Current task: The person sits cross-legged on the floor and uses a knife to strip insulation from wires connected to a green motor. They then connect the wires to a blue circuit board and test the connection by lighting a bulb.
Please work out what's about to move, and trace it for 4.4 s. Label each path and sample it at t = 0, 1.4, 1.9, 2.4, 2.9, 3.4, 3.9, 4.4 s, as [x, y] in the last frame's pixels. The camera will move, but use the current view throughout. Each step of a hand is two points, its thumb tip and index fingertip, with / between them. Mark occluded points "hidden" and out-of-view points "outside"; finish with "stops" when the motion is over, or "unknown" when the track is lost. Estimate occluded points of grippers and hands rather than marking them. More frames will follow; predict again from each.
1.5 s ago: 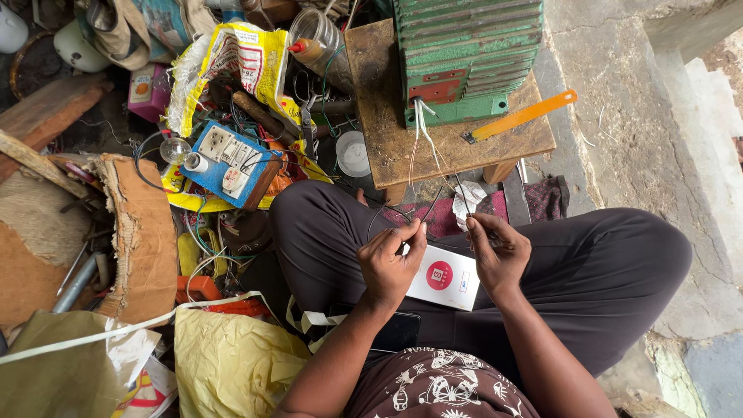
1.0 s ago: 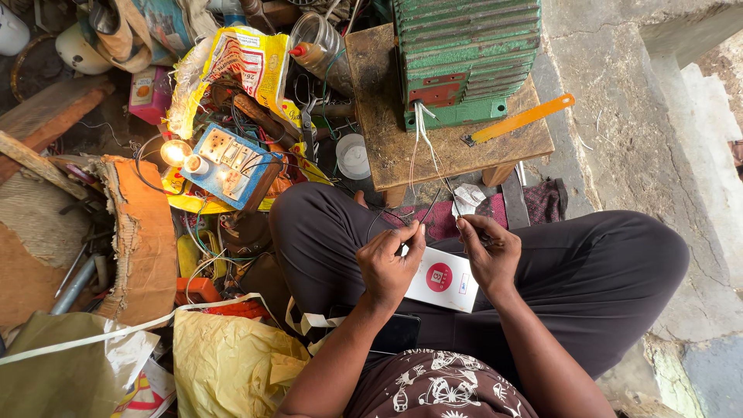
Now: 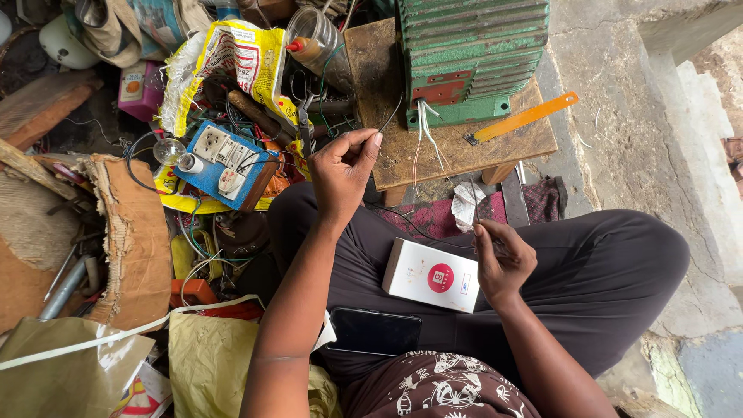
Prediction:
black test lead wire: [385, 124] [373, 198] [372, 196] [365, 196] [377, 193] [383, 177] stops
black test lead wire: [476, 211] [488, 169] [494, 166] stops
left hand: [378, 137]/[375, 129] [361, 205]/[357, 201] [358, 203]/[355, 199] [355, 204]/[352, 198] [364, 201]/[361, 196] [374, 186]/[369, 182] stops
right hand: [475, 226]/[475, 222] [494, 184]/[498, 181] [500, 180]/[502, 177] stops

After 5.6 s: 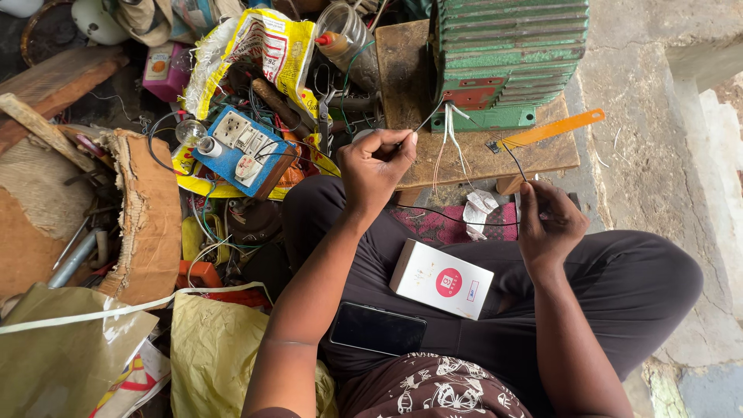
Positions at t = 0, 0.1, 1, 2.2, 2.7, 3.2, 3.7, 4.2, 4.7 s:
black test lead wire: [423, 123] [424, 122] [419, 124] [416, 131] [421, 128] [419, 127] [418, 128] [402, 176] [401, 176]
black test lead wire: [520, 170] [519, 169] [506, 143] [568, 129] [502, 193] [518, 187] [516, 207] [488, 206] [490, 190]
left hand: [412, 136]/[409, 132] [413, 136]/[409, 132] [411, 136]/[405, 134] [409, 144]/[406, 140] [413, 144]/[410, 140] [412, 142]/[409, 138] [409, 146]/[408, 142] [389, 184]/[386, 180] [387, 184]/[385, 181]
right hand: [526, 184]/[529, 183] [525, 186]/[528, 185] [516, 154]/[520, 151] [572, 152]/[573, 146] [510, 192]/[511, 183] [525, 189]/[527, 183] [516, 202]/[521, 199] [504, 212]/[505, 209] [504, 202]/[505, 200]

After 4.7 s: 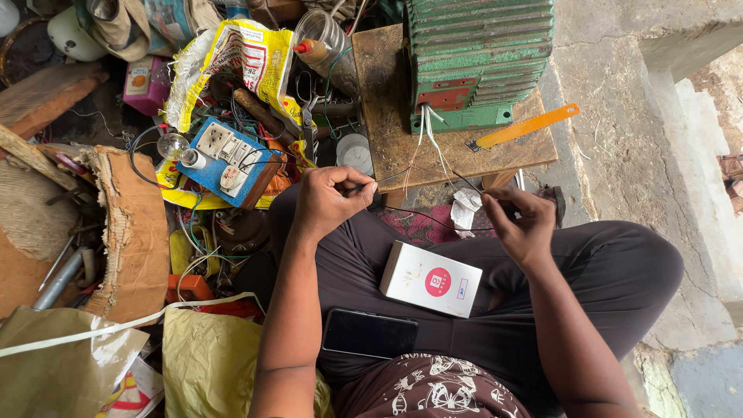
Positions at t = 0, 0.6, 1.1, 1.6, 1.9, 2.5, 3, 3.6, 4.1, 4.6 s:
white box with red round logo: [432, 280] [432, 280] [432, 280] [432, 280] [432, 280] [432, 280] [432, 280] [432, 280] [432, 280] [390, 282]
black test lead wire: [387, 179] [386, 172] [387, 172] [399, 228] [394, 221] [375, 200] [337, 196] [286, 147] [312, 160] [312, 160]
black test lead wire: [475, 188] [473, 189] [484, 193] [416, 243] [399, 220] [377, 199] [340, 195] [288, 147] [329, 164] [329, 164]
white electrical plug: [232, 180] [232, 180] [232, 180] [232, 180] [232, 180] [232, 180] [219, 175] [124, 237] [161, 229] [161, 262]
left hand: [373, 187]/[370, 184] [373, 183]/[369, 180] [374, 182]/[370, 179] [386, 227]/[392, 224] [380, 232]/[395, 231] [251, 197]/[254, 187] [233, 176]/[210, 166] [126, 227]/[107, 228] [187, 229]/[151, 232] [257, 235]/[245, 222]
right hand: [489, 200]/[490, 198] [489, 201]/[489, 199] [493, 203]/[495, 204] [425, 246]/[439, 247] [393, 242]/[403, 241] [369, 225]/[379, 226] [344, 220]/[346, 214] [297, 169]/[292, 164] [377, 252]/[373, 224] [425, 313]/[428, 241]

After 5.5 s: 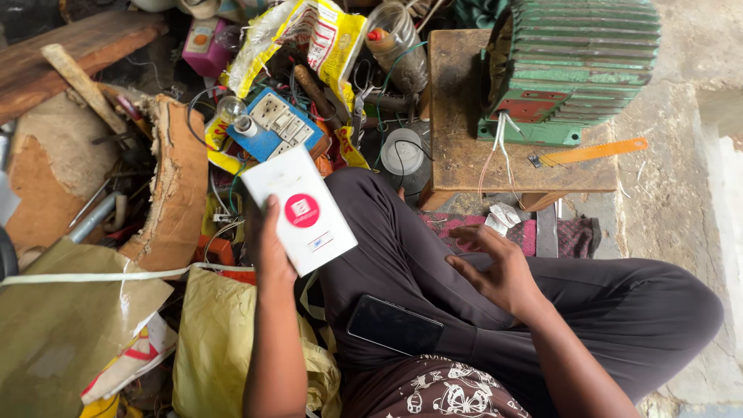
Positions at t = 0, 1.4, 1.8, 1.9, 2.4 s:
white box with red round logo: [300, 210] [286, 218] [275, 216] stops
left hand: [269, 201]/[263, 181] [306, 251]/[303, 233] [307, 285]/[313, 265] [306, 287]/[315, 266] [317, 284]/[323, 275]

